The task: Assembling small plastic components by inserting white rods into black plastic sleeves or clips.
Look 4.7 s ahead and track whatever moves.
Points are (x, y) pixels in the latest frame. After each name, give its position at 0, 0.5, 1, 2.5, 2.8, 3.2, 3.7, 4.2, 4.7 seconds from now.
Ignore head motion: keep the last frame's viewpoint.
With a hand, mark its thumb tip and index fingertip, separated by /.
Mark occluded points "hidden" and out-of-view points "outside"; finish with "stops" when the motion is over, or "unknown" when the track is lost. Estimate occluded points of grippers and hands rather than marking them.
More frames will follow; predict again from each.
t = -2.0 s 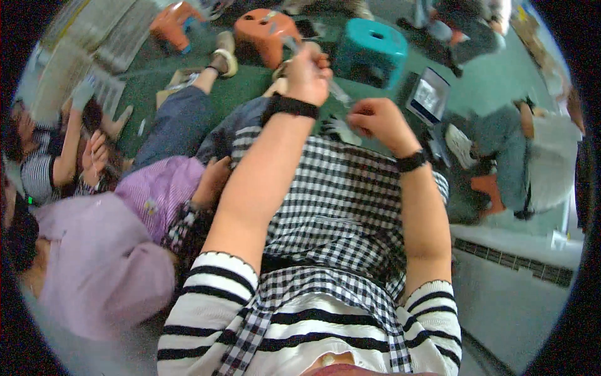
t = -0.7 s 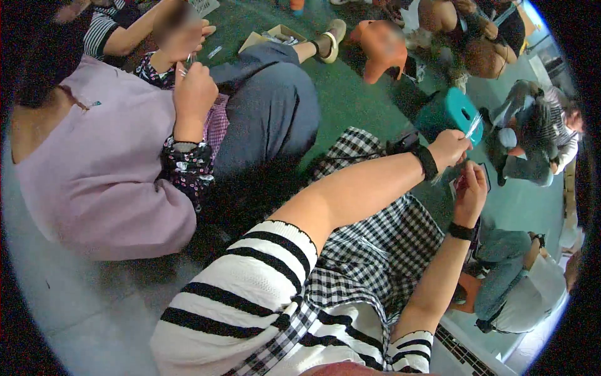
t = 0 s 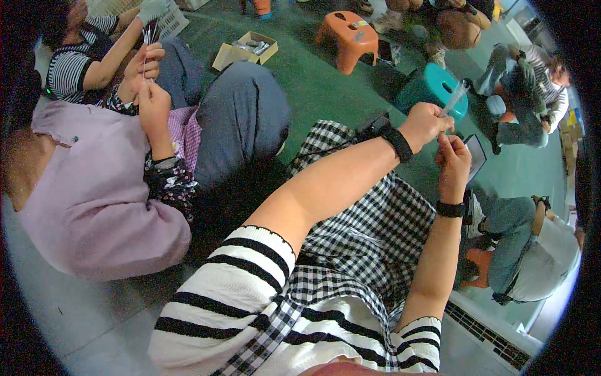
bundle of thin white rods: (444, 113) (419, 104) (444, 135) (439, 131) (439, 134) (446, 144) (448, 130) (458, 138) (447, 122)
few thin white strands: hidden hidden hidden (458, 135) (458, 137) (474, 151) (489, 165) (441, 161) (440, 157)
left hand: (454, 121)/(451, 128) (432, 99)/(432, 108) (450, 140)/(444, 147) (445, 138)/(444, 144) (446, 141)/(444, 148) (451, 151)/(448, 156) (458, 141)/(452, 145) (464, 154)/(457, 160) (454, 132)/(448, 140)
right hand: (445, 134)/(441, 143) (429, 142)/(430, 149) (454, 138)/(451, 136) (465, 141)/(463, 140) (467, 141)/(464, 138) (478, 148)/(474, 146) (510, 174)/(505, 170) (472, 144)/(468, 145) (481, 146)/(476, 146)

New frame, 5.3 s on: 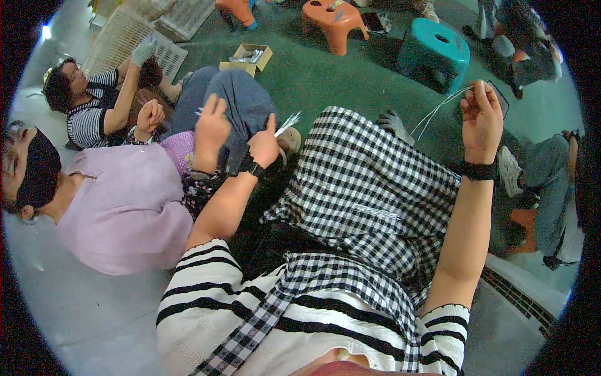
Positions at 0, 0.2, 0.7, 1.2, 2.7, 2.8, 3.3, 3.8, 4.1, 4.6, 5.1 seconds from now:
bundle of thin white rods: (277, 134) (260, 133) (263, 127) (262, 136) (269, 128) (262, 127) (234, 92) (241, 100) (220, 73) (405, 45) (420, 72)
few thin white strands: (438, 107) (434, 105) (437, 103) (435, 104) (435, 107) (434, 107) (435, 105) (438, 103) (439, 99) (430, 99) (428, 96)
left hand: (274, 137)/(272, 115) (253, 137)/(251, 119) (258, 133)/(265, 116) (255, 136)/(258, 134) (271, 141)/(265, 137) (270, 137)/(263, 135) (253, 101)/(233, 103) (254, 109)/(245, 111) (242, 69)/(240, 78) (426, 63)/(426, 63) (443, 89)/(439, 94)
right hand: (481, 84)/(477, 83) (477, 82)/(472, 83) (475, 83)/(470, 82) (475, 82)/(470, 80) (475, 81)/(470, 79) (474, 82)/(469, 80) (477, 82)/(472, 80) (475, 82)/(469, 81) (473, 81)/(468, 80) (460, 81)/(458, 82) (460, 81)/(457, 83)

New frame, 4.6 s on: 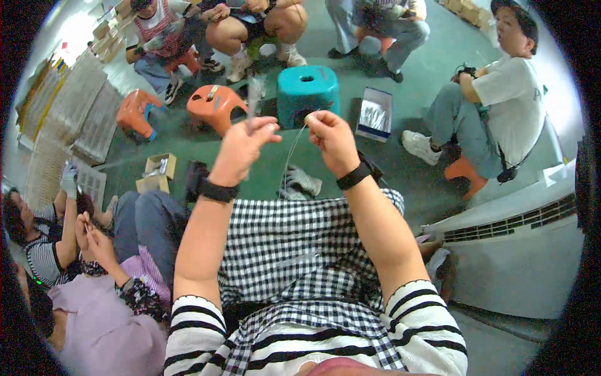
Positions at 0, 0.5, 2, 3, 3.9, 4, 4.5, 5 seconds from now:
bundle of thin white rods: (252, 120) (275, 132) (265, 129) (284, 123) (258, 127) stops
few thin white strands: (292, 149) (290, 147) (311, 112) (305, 120) (295, 114) (295, 118) (286, 126) (288, 128)
left hand: (271, 125)/(275, 123) (298, 135)/(298, 140) (284, 133)/(283, 139) (298, 127)/(300, 131) (263, 109)/(280, 116) (273, 113)/(281, 117) (270, 114)/(272, 116) (272, 113)/(279, 112)
right hand: (310, 118)/(309, 120) (311, 119)/(310, 121) (323, 117)/(321, 109) (316, 115)/(315, 112) (311, 119)/(314, 118) (310, 120)/(313, 119) (299, 133)/(300, 130) (296, 137)/(298, 140)

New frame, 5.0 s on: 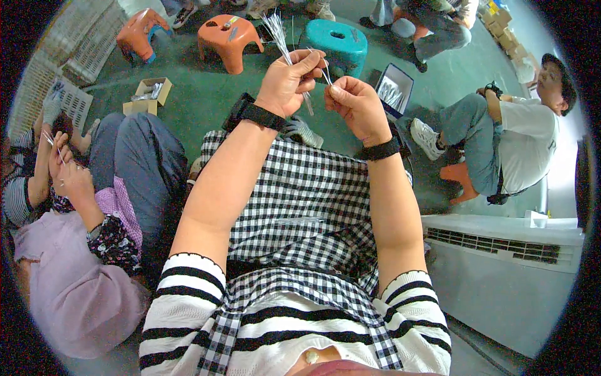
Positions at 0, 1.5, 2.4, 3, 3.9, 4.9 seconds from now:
bundle of thin white rods: (290, 64) (282, 58) (280, 59) (278, 58) (272, 55) (275, 54)
few thin white strands: (326, 75) (317, 75) (315, 75) stops
left hand: (314, 54)/(320, 55) (307, 55)/(310, 58) (307, 56)/(308, 59) (305, 53)/(305, 57) (298, 48)/(300, 52) (298, 46)/(303, 51)
right hand: (333, 87)/(333, 91) (325, 82)/(323, 83) (321, 91)/(328, 94) (325, 89)/(333, 88) (327, 84)/(324, 93) (322, 95)/(320, 102)

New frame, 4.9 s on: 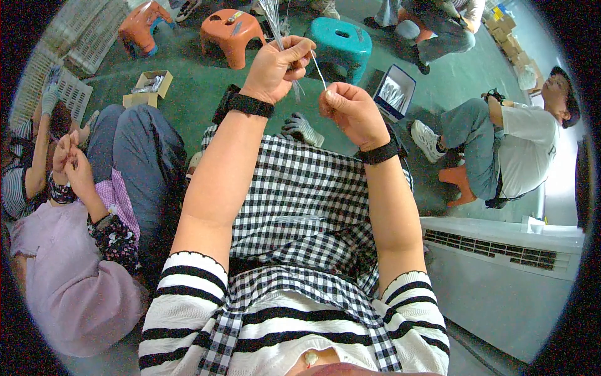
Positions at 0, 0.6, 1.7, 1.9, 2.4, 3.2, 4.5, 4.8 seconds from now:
bundle of thin white rods: (282, 49) (281, 49) (281, 49) (279, 49) (280, 47) (283, 46) (275, 50) (304, 83)
few thin white strands: (319, 71) (322, 70) (323, 72) (321, 71) (323, 71) (329, 70) (373, 54) (349, 121)
right hand: (329, 93)/(326, 100) (337, 89)/(331, 97) (328, 92)/(334, 97) (326, 92)/(333, 96) (332, 90)/(332, 95) (342, 87)/(337, 93) (387, 86)/(392, 86) (373, 175)/(375, 170)

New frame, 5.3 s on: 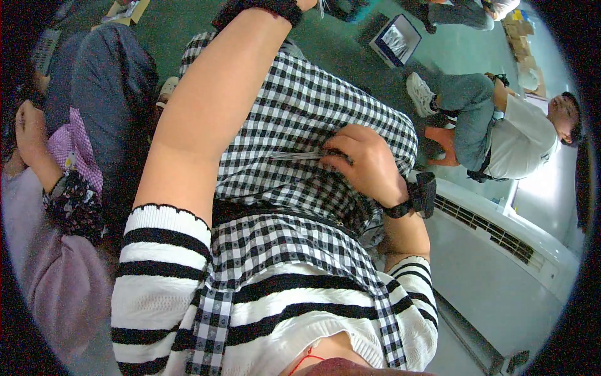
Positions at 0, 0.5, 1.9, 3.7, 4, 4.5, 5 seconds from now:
bundle of thin white rods: (321, 8) outside (354, 3) outside (356, 2) outside outside
few thin white strands: hidden hidden (380, 8) hidden (376, 15) (367, 9) (366, 11)
left hand: outside outside (366, 8)/(366, 13) (387, 20)/(386, 30) (370, 16)/(363, 24) (357, 11)/(354, 18) (351, 11)/(345, 16)
right hand: (331, 159)/(335, 150) (394, 8)/(390, 7) (393, 8)/(387, 9) (405, 17)/(404, 29) (399, 9)/(393, 13) (386, 19)/(386, 6) (386, 25)/(382, 19)

